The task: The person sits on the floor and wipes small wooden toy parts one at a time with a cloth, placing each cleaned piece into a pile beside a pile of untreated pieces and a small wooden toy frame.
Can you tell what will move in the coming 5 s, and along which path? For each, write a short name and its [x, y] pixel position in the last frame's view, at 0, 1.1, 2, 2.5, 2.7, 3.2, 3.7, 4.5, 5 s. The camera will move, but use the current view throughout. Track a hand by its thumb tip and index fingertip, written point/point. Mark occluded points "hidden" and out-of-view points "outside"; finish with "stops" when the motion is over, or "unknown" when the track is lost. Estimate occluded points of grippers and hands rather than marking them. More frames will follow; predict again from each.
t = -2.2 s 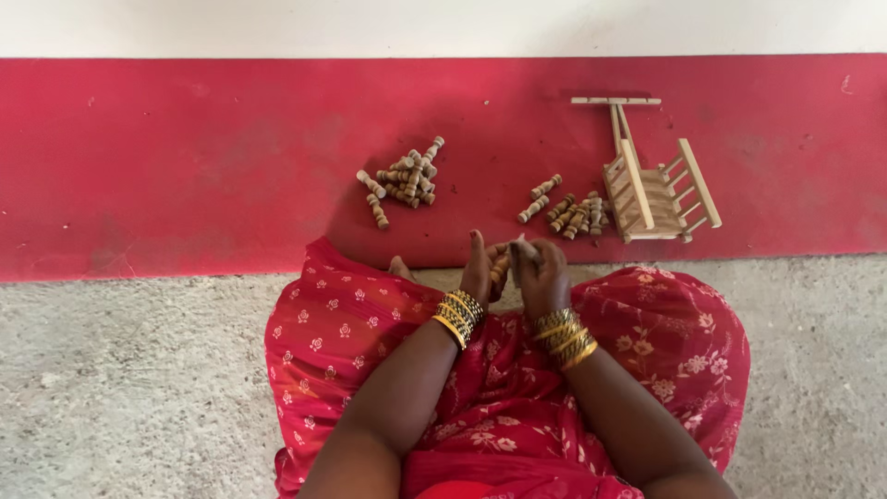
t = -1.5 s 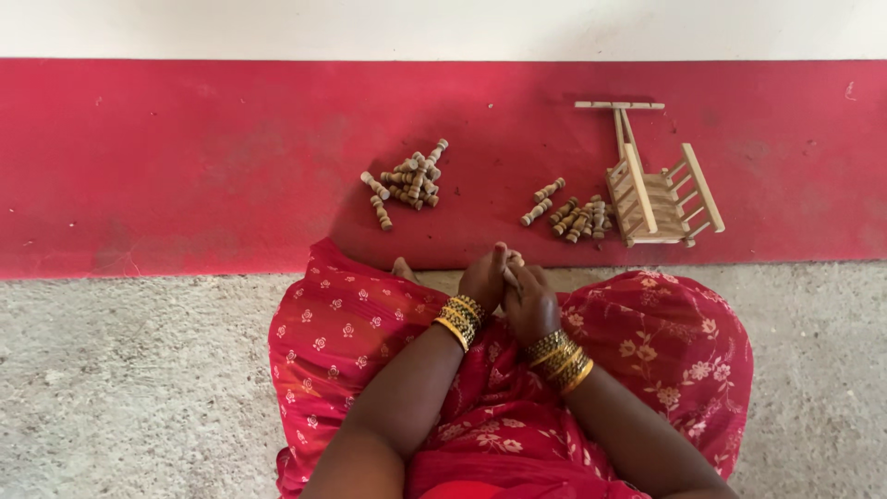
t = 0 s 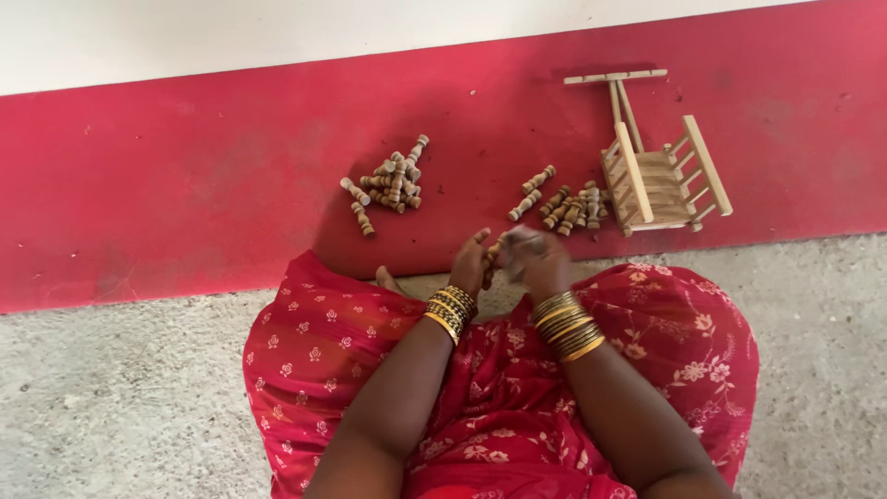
small grey cloth: [521, 245] [481, 220] [494, 200] [493, 201] [506, 200] [491, 219] [525, 201] [655, 160] [641, 164]
brown wooden spindle: [492, 254] [491, 251] hidden hidden hidden [499, 222] [507, 235] [504, 230] [530, 210]
left hand: [482, 242]/[492, 229] [436, 195]/[476, 198] [476, 204]/[496, 225] [483, 206]/[499, 229] [485, 209]/[499, 234] [480, 212]/[502, 218] [494, 218]/[512, 235] [508, 220]/[504, 217] [474, 220]/[443, 184]
right hand: [515, 249]/[517, 242] [476, 214]/[480, 204] [496, 198]/[503, 194] [496, 195]/[493, 194] [504, 201]/[505, 200] [501, 207]/[499, 202] [515, 205]/[519, 202] [660, 147]/[662, 139] [644, 155]/[650, 145]

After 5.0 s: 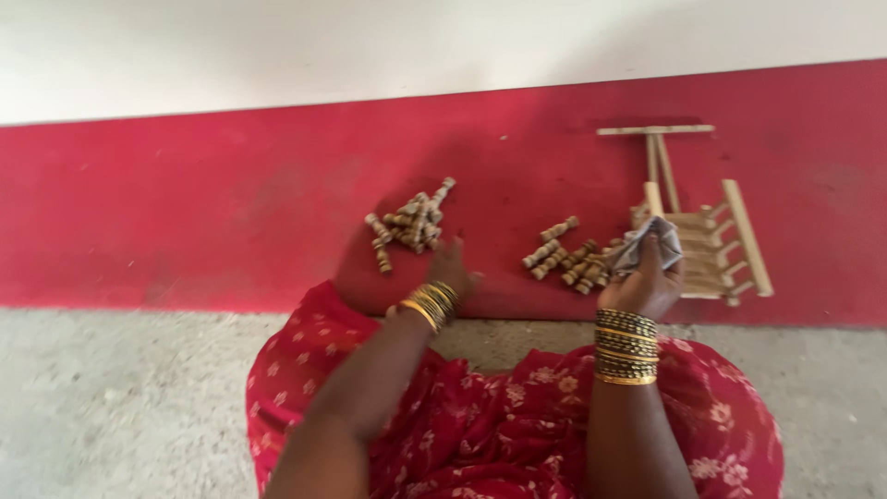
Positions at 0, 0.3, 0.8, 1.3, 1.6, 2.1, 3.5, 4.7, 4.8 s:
small grey cloth: [647, 245] [620, 248] [588, 258] [539, 275] [497, 261] [438, 247] [441, 297] [449, 330] [470, 304]
brown wooden spindle: [381, 255] [381, 255] [407, 253] [441, 251] [462, 243] hidden [475, 271] [483, 284] [486, 280]
left hand: [482, 273]/[455, 234] [392, 274]/[349, 227] [402, 273]/[373, 254] [394, 244]/[426, 253] [410, 239]/[443, 243] [423, 242]/[450, 252] [439, 326]/[413, 258] [469, 340]/[428, 271] [476, 353]/[440, 275]
right hand: [650, 236]/[659, 226] [624, 238]/[630, 228] [589, 251]/[593, 244] [532, 267]/[537, 259] [493, 254]/[497, 248] [437, 238]/[437, 239] [432, 297]/[438, 287] [443, 327]/[443, 316] [462, 305]/[462, 296]

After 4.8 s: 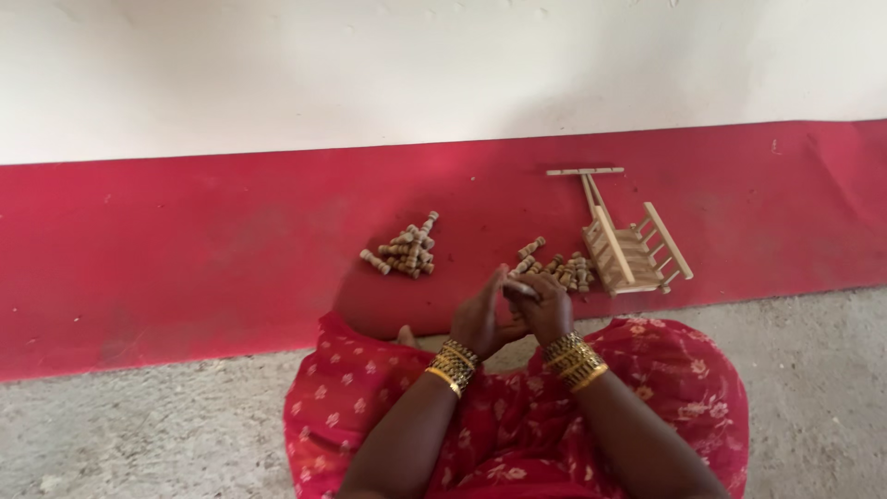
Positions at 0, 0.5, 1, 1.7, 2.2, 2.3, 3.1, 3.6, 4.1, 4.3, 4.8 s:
small grey cloth: [520, 290] hidden hidden [483, 308] [484, 309] [487, 307] [497, 284] [471, 249] [459, 263] [476, 244] [499, 286]
brown wooden spindle: [497, 287] [496, 276] [533, 262] stops
brown wooden spindle: hidden hidden hidden hidden hidden hidden [436, 270] [457, 271] [460, 262] [466, 275] hidden
pale wooden spindle: hidden hidden hidden hidden [438, 252] [442, 250] [489, 243] stops
left hand: [531, 327]/[499, 266] [537, 264]/[515, 242] [558, 240]/[549, 214] [463, 240]/[459, 234] [422, 247]/[417, 245] [432, 250]/[422, 234] [411, 250]/[442, 252] [426, 247]/[465, 255] [424, 251]/[462, 255] [435, 244]/[473, 257] [473, 260]/[481, 282]
right hand: [513, 291]/[511, 284] [488, 299]/[483, 297] [488, 301]/[484, 296] [484, 306]/[476, 300] [485, 306]/[479, 300] [486, 304]/[480, 298] [494, 277]/[490, 275] [466, 250]/[462, 249] [458, 253]/[454, 256] [471, 246]/[469, 248] [495, 274]/[500, 273]

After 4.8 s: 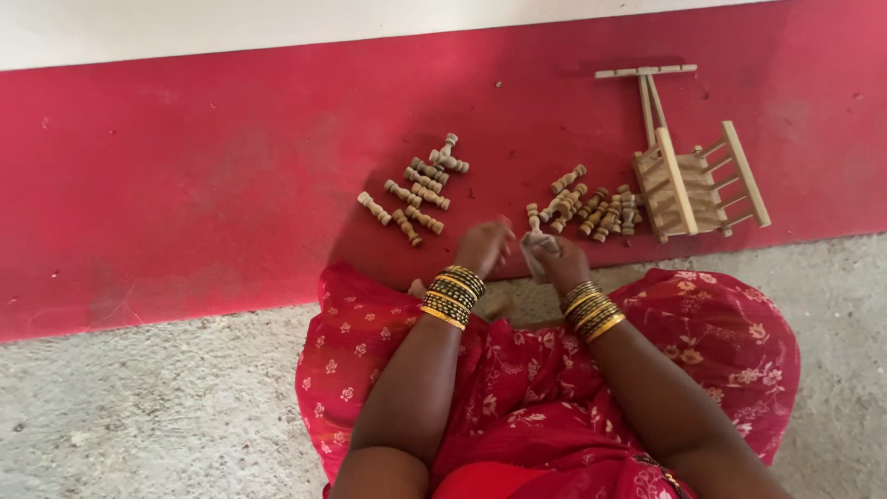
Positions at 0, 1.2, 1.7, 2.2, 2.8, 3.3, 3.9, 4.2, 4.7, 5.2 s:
small grey cloth: [536, 251] [548, 242] [530, 235] [521, 243] [539, 220] [520, 238] [565, 208] [594, 214] [546, 229] [521, 243]
brown wooden spindle: hidden hidden hidden [521, 252] [524, 226] [527, 221] [532, 229] [561, 206] [614, 164] [614, 164]
left hand: [506, 221]/[513, 243] [534, 233]/[540, 242] [502, 216]/[529, 237] [482, 218]/[514, 229] [509, 220]/[530, 227] [504, 218]/[531, 220] [519, 219]/[538, 227] [534, 224]/[534, 225] [513, 211]/[504, 209] [507, 213]/[495, 211]
right hand: [533, 237]/[538, 233] [536, 239]/[532, 230] [526, 239]/[522, 233] [515, 247]/[516, 240] [530, 218]/[535, 216] [538, 216]/[534, 212] [560, 201]/[552, 197] [568, 221]/[576, 219] [539, 228]/[544, 216] [520, 249]/[513, 225]

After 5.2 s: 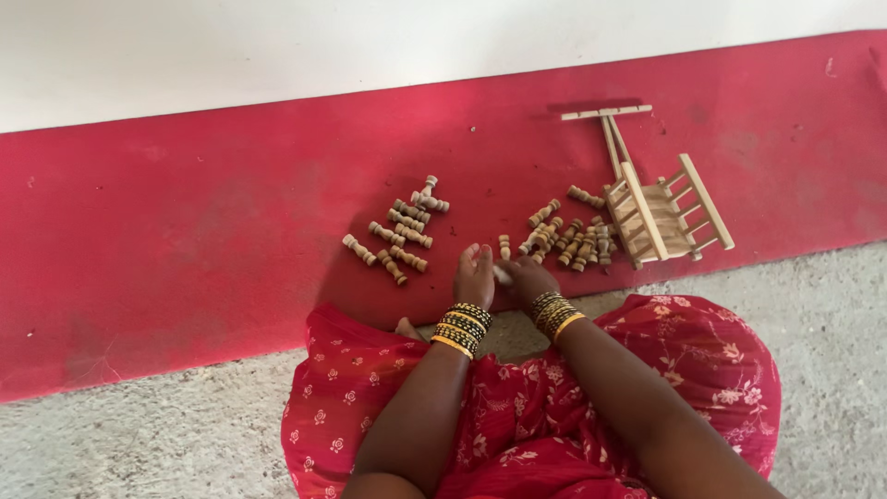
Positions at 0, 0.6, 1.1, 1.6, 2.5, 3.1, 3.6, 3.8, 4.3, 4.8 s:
small grey cloth: [502, 276] [500, 264] [503, 266] [511, 252] [521, 259] [533, 285] [528, 288] [526, 289] [522, 291] [505, 299]
pale wooden spindle: [504, 249] [501, 250] [496, 259] [496, 268] [506, 255] [511, 263] [505, 255] [548, 231] [562, 211] [562, 211]
left hand: [487, 247]/[475, 246] [471, 238]/[503, 235] [462, 244]/[508, 246] [457, 241]/[507, 244] [489, 243]/[507, 255] [503, 246]/[520, 260] [538, 248]/[529, 238] [584, 230]/[568, 213] [412, 220]/[392, 208] [383, 265]/[349, 224]
right hand: [501, 282]/[493, 259] [490, 268]/[484, 264] [499, 264]/[512, 253] [507, 249]/[516, 257] [514, 259]/[513, 252] [527, 280]/[528, 295] [515, 294]/[519, 293] [519, 290]/[520, 293] [518, 291]/[522, 295] [500, 303]/[498, 304]

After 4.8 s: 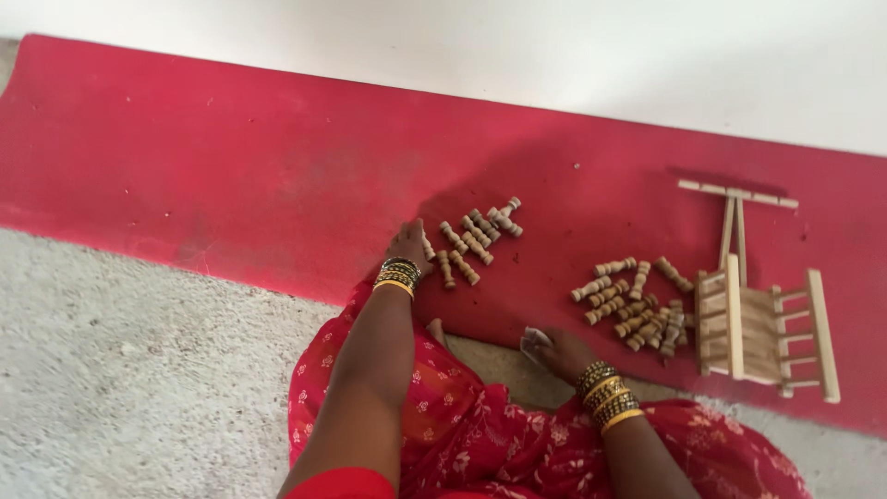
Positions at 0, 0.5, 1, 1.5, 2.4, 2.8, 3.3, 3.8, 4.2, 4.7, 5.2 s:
small grey cloth: [534, 342] [535, 338] [564, 300] [580, 294] [576, 301] [575, 306] [569, 310] [575, 303] [596, 299] [588, 309] [609, 329]
pale wooden spindle: [425, 245] [425, 226] [544, 301] [559, 324] [557, 312] [553, 304] [548, 296] [555, 299] [556, 310] [552, 301] [627, 293]
left hand: [434, 264]/[419, 217] [444, 227]/[412, 225] [552, 321]/[540, 278] [564, 341]/[555, 274] [569, 332]/[550, 264] [571, 331]/[562, 280] [550, 294]/[556, 278] [549, 291]/[570, 298] [550, 299]/[572, 301] [542, 286]/[560, 301] [515, 268]/[488, 248]
right hand: [526, 345]/[526, 345] [537, 342]/[539, 333] [564, 307]/[563, 294] [576, 299]/[574, 290] [569, 307]/[570, 297] [574, 304]/[572, 299] [569, 306]/[568, 305] [580, 300]/[581, 307] [587, 295]/[592, 304] [589, 304]/[599, 289] [615, 311]/[629, 302]

